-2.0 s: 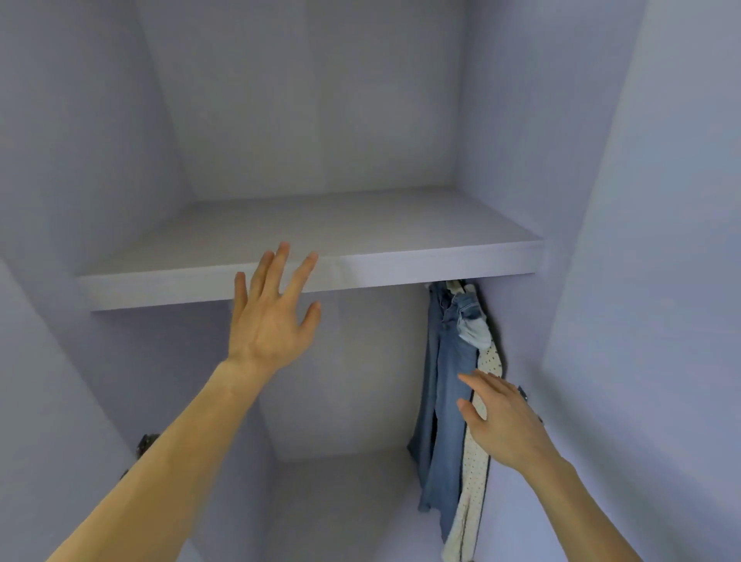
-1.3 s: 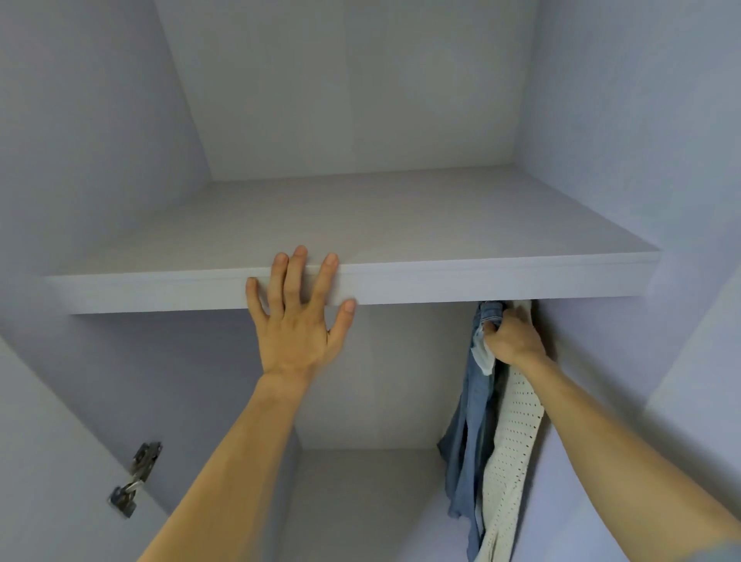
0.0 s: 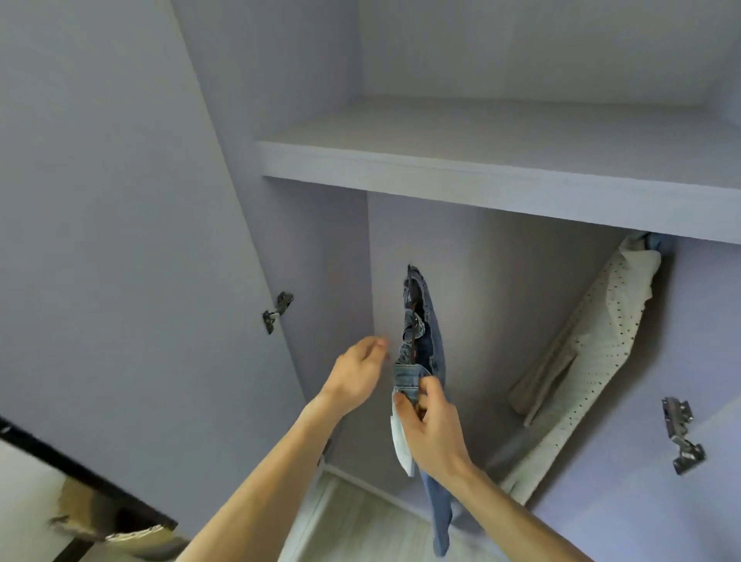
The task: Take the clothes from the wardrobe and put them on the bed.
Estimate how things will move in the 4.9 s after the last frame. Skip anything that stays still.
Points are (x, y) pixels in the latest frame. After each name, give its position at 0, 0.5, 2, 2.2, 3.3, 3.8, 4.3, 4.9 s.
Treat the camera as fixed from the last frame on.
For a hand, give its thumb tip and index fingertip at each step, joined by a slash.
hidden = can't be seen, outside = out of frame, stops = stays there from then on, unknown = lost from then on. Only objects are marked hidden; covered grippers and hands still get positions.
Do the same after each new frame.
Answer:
blue jeans on hanger: (421, 365) outside hidden hidden hidden hidden hidden hidden
left hand: (382, 341)/(392, 342) outside unknown
right hand: (397, 396)/(407, 401) outside unknown

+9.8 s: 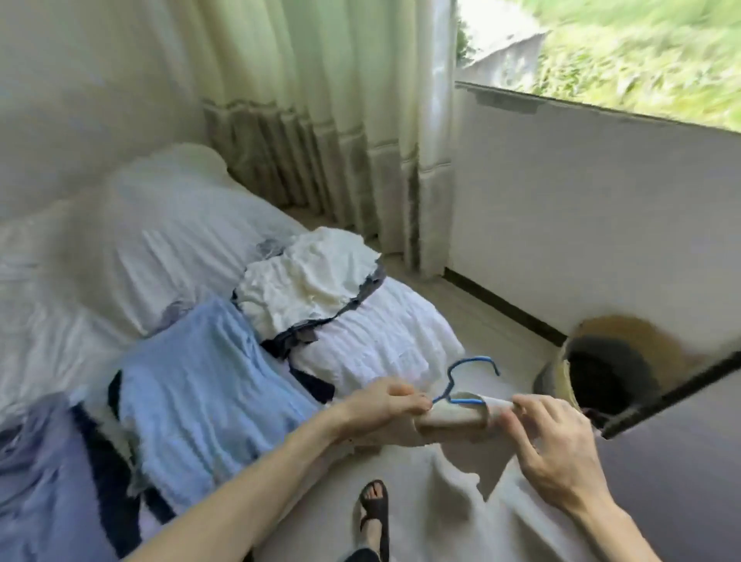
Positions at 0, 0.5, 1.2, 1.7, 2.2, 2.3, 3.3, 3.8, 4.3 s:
cream polka-dot pants on hanger: (446, 438) (106, 543) outside outside outside outside outside outside outside
left hand: (435, 403)/(410, 416) (35, 474)/(26, 521) outside outside outside outside outside outside outside
right hand: (508, 413)/(510, 412) (202, 402)/(225, 396) outside outside outside outside outside/(96, 534) outside outside

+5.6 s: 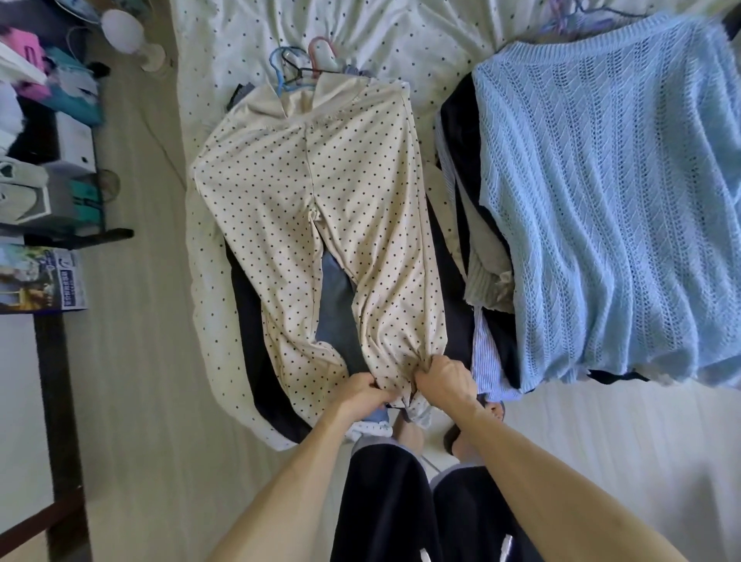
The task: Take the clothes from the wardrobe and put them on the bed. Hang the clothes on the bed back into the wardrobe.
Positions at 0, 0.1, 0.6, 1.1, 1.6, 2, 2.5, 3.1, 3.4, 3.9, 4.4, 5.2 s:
left hand: (399, 394)/(391, 396) (393, 398)/(388, 405) (384, 397)/(384, 411) (376, 385)/(368, 377) (359, 262)/(351, 274) (313, 240)/(314, 255) (376, 289)/(362, 247) (399, 299)/(392, 283) (547, 299)/(538, 273) outside outside outside
right hand: (420, 371)/(431, 374) (430, 376)/(440, 379) (483, 375)/(474, 371) (465, 374)/(471, 364) (414, 292)/(435, 270) (410, 297)/(430, 269) (406, 327)/(403, 279) (518, 321)/(504, 323) outside/(715, 344) outside outside outside

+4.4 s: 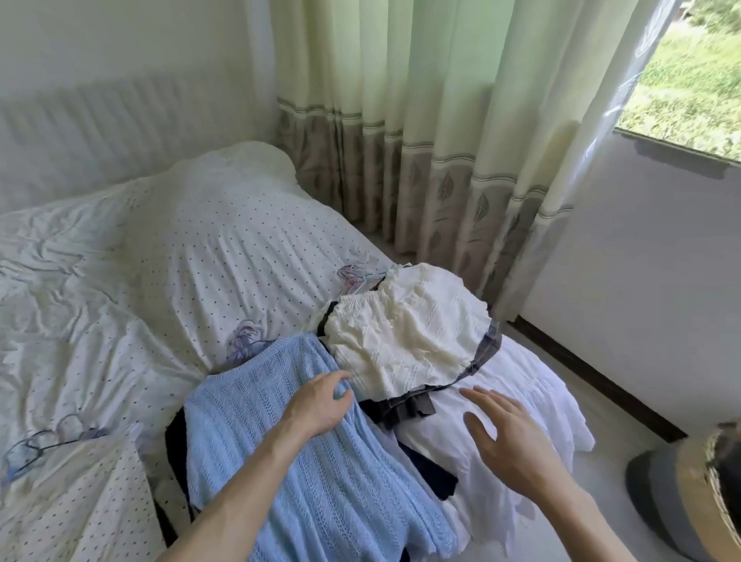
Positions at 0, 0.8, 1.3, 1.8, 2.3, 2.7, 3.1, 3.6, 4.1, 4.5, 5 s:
cream ruffled skirt on hanger: (408, 328) (408, 329) (433, 311) (548, 389) outside outside hidden hidden hidden hidden hidden
left hand: (352, 389)/(350, 372) (355, 307)/(338, 298) (406, 287)/(399, 301) (612, 426)/(590, 422) outside unknown
right hand: (466, 414)/(460, 387) (429, 390)/(430, 372) (445, 355)/(449, 357) (623, 389)/(636, 392) outside unknown

